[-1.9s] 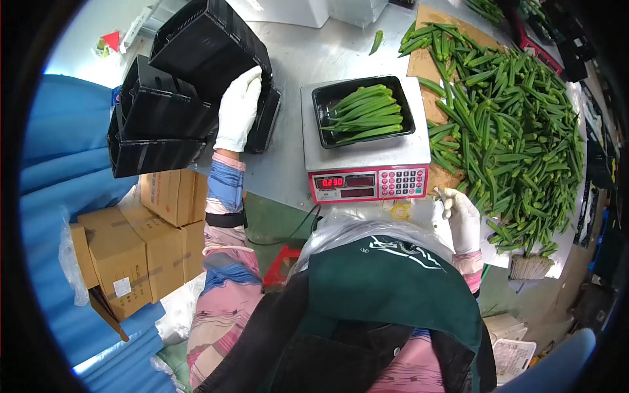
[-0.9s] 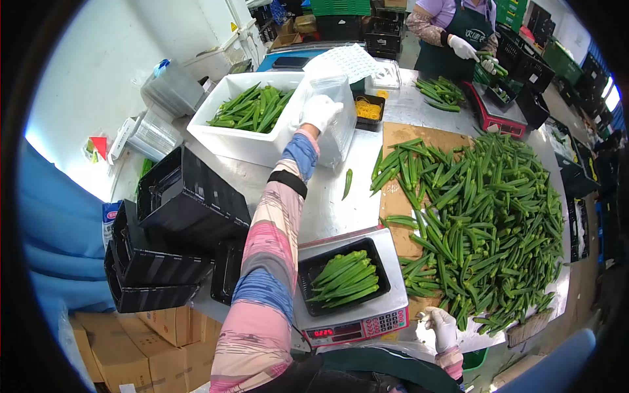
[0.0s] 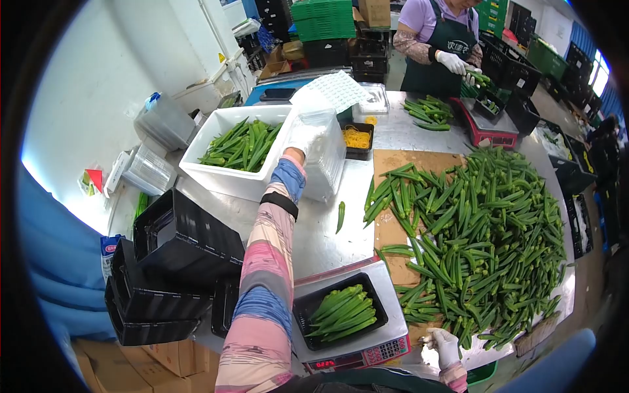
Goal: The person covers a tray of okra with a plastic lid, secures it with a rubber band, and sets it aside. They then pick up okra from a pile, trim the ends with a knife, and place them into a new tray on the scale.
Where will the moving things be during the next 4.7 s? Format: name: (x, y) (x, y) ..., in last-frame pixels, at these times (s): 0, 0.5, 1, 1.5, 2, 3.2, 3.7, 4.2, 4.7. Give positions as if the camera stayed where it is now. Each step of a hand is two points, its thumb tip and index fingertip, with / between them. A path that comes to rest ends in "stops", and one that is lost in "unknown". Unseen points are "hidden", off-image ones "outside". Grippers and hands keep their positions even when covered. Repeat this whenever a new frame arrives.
clear plastic lid: hidden (321, 133) (304, 134) (357, 280) (317, 336) (340, 362) (343, 364) (343, 347) (340, 310)
left hand: (325, 127)/(322, 124) (325, 136)/(322, 136) (283, 117)/(285, 119) (312, 240)/(317, 250) (249, 336)/(255, 319) (308, 339)/(307, 333) (313, 326)/(314, 320) (299, 348)/(293, 326) (311, 315)/(293, 294)
right hand: (436, 330)/(428, 332) (436, 329)/(429, 330) (439, 333)/(431, 334) (451, 314)/(456, 286) (370, 324)/(366, 294) (377, 351)/(377, 333) (379, 359)/(381, 335) (384, 330)/(390, 300) (373, 286)/(379, 265)

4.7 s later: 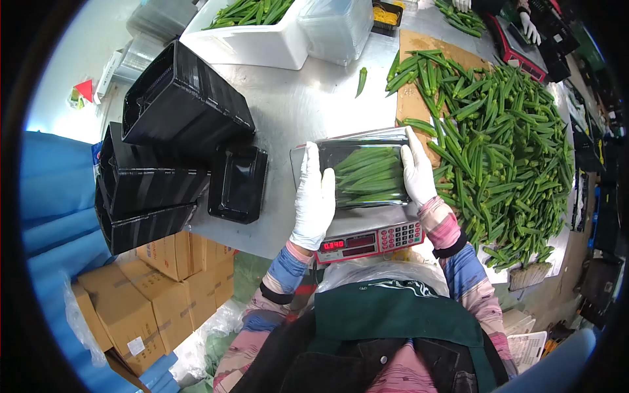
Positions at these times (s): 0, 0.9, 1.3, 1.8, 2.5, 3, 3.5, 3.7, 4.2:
clear plastic lid: (364, 171) (364, 172) (365, 174) (367, 172) (368, 186) (370, 183) (368, 169) stops
left hand: (330, 174)/(311, 145) (334, 180)/(315, 149) (332, 178)/(316, 148) (320, 185)/(308, 168) (324, 208)/(308, 186) (329, 200)/(305, 172) (332, 154)/(327, 125) (330, 146)/(332, 126) (331, 139)/(337, 130)
right hand: (402, 149)/(408, 128) (406, 150)/(407, 131) (408, 148)/(407, 132) (410, 168)/(420, 150) (409, 208)/(414, 193) (411, 197)/(414, 183) (409, 191)/(415, 171) (408, 180)/(420, 155) (414, 168)/(419, 150)

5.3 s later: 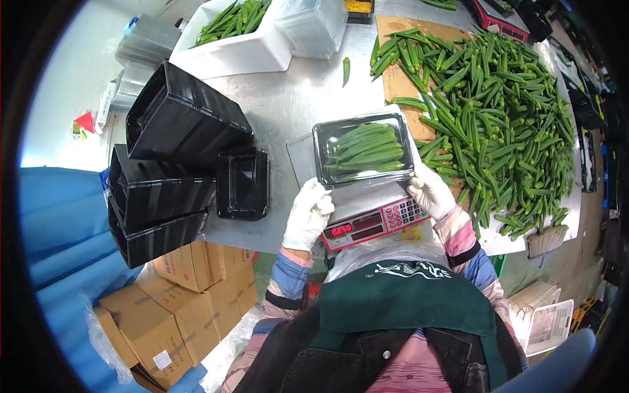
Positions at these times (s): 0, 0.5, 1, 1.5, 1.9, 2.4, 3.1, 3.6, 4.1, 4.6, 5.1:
left hand: (320, 188)/(322, 180) (329, 198)/(326, 194) (326, 194)/(323, 194) (328, 193)/(329, 187) (333, 194)/(332, 187) (325, 181)/(317, 164) (308, 132)/(311, 124) (314, 138)/(318, 132) (377, 109)/(380, 99) (372, 110)/(376, 102) (316, 117)/(318, 117)
right hand: (417, 166)/(409, 162) (422, 166)/(415, 163) (417, 172)/(410, 166) (411, 157)/(412, 147) (408, 143)/(410, 129) (403, 134)/(403, 121) (404, 131)/(407, 141) (409, 138)/(404, 134) (401, 136)/(398, 132) (412, 136)/(403, 132) (390, 157)/(387, 154)

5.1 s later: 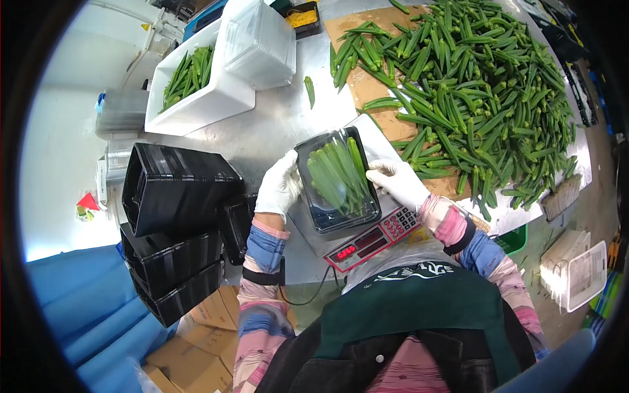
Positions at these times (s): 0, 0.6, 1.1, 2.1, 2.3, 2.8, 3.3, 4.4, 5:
black tray of okra: (337, 179) (336, 181) (336, 181) (336, 181) (336, 181) (336, 181) (338, 189) (352, 197) (351, 196)
clear plastic lid: (337, 181) (332, 191) (357, 224) (341, 191) (303, 191) (352, 204) (338, 194) (348, 197) (350, 197)
left hand: (287, 154)/(290, 153) (271, 166)/(277, 157) (299, 181)/(313, 166) (293, 193)/(287, 168) (266, 198)/(255, 182) (303, 213)/(306, 198) (321, 238)/(321, 234) (302, 196)/(294, 188) (303, 183)/(298, 181)
right hand: (369, 175)/(367, 169) (374, 203)/(372, 177) (390, 239)/(388, 239) (374, 168)/(364, 157) (382, 174)/(354, 169) (354, 158)/(351, 150) (324, 158)/(336, 147) (390, 165)/(387, 146) (386, 159)/(383, 142)

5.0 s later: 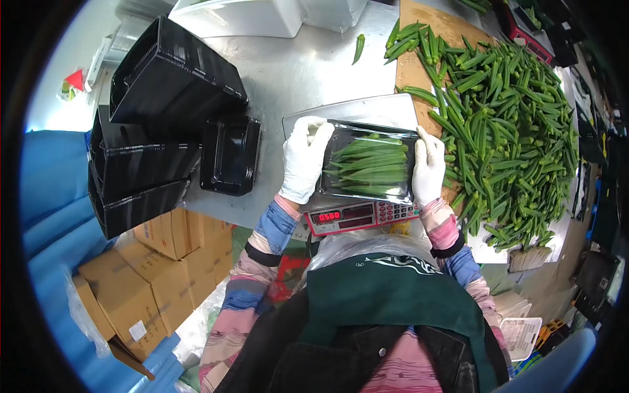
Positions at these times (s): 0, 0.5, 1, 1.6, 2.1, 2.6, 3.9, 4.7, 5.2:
black tray of okra: (369, 163) (370, 162) (372, 166) (375, 164) (375, 165) (382, 174) (381, 167) stops
clear plastic lid: (369, 163) (370, 162) (373, 166) (376, 164) (375, 165) (382, 174) (381, 167) stops
left hand: (330, 128)/(324, 124) (335, 131)/(319, 106) (336, 132)/(333, 115) (336, 132)/(335, 117) (335, 130)/(337, 125) (332, 138)/(341, 138) (328, 129)/(336, 124) (327, 131)/(335, 127) (324, 191)/(325, 184)
right hand: (417, 144)/(419, 128) (414, 139)/(419, 132) (418, 143)/(424, 143) (418, 140)/(415, 136) (418, 137)/(416, 132) (426, 137)/(419, 125) (426, 185)/(423, 180) (430, 198)/(421, 189) (429, 197)/(422, 187)

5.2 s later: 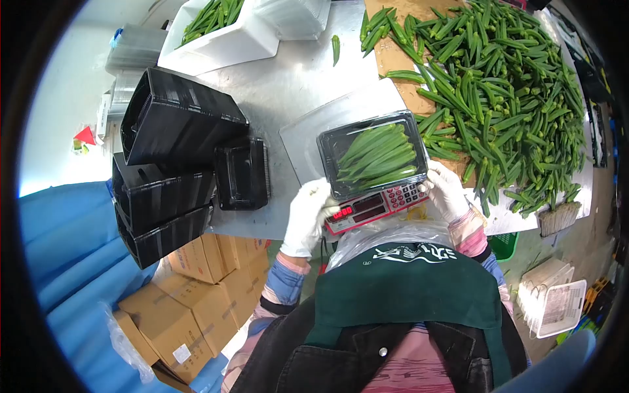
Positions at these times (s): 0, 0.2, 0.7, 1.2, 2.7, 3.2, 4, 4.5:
clear plastic lid: (374, 154) (373, 154) (371, 153) (372, 154) (369, 155) (365, 161) (564, 297) (558, 282)
left hand: (325, 188)/(327, 181) (328, 193)/(331, 187) (319, 176)/(317, 163) (314, 132)/(325, 132) (357, 111)/(360, 116) (320, 156)/(319, 142) (316, 141)/(317, 133) (425, 175)/(424, 150)
right hand: (430, 172)/(421, 164) (429, 171)/(420, 164) (428, 171)/(420, 165) (427, 171)/(420, 165) (425, 164)/(420, 157) (425, 162)/(419, 156) (566, 281)/(568, 279) (549, 278)/(550, 278)

